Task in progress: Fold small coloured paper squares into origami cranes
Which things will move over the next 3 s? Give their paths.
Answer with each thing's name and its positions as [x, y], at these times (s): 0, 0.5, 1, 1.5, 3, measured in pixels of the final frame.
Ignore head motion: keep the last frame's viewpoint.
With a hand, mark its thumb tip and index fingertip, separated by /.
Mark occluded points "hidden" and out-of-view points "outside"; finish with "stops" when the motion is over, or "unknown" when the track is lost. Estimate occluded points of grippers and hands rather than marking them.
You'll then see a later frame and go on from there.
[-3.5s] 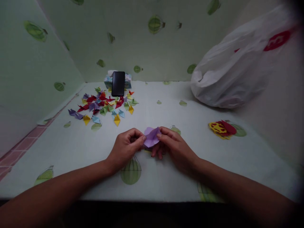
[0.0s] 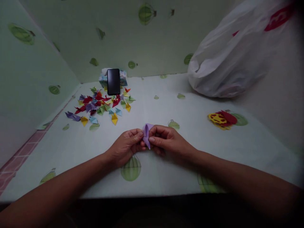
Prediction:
left hand: [147, 133]/[144, 139] [146, 134]/[143, 137] [145, 135]/[144, 137] [150, 138]/[145, 139] [146, 139]/[145, 140]
right hand: [147, 139]/[150, 141] [150, 139]/[152, 144] [153, 140]/[153, 143] [154, 139]/[154, 144] [156, 136]/[152, 133]

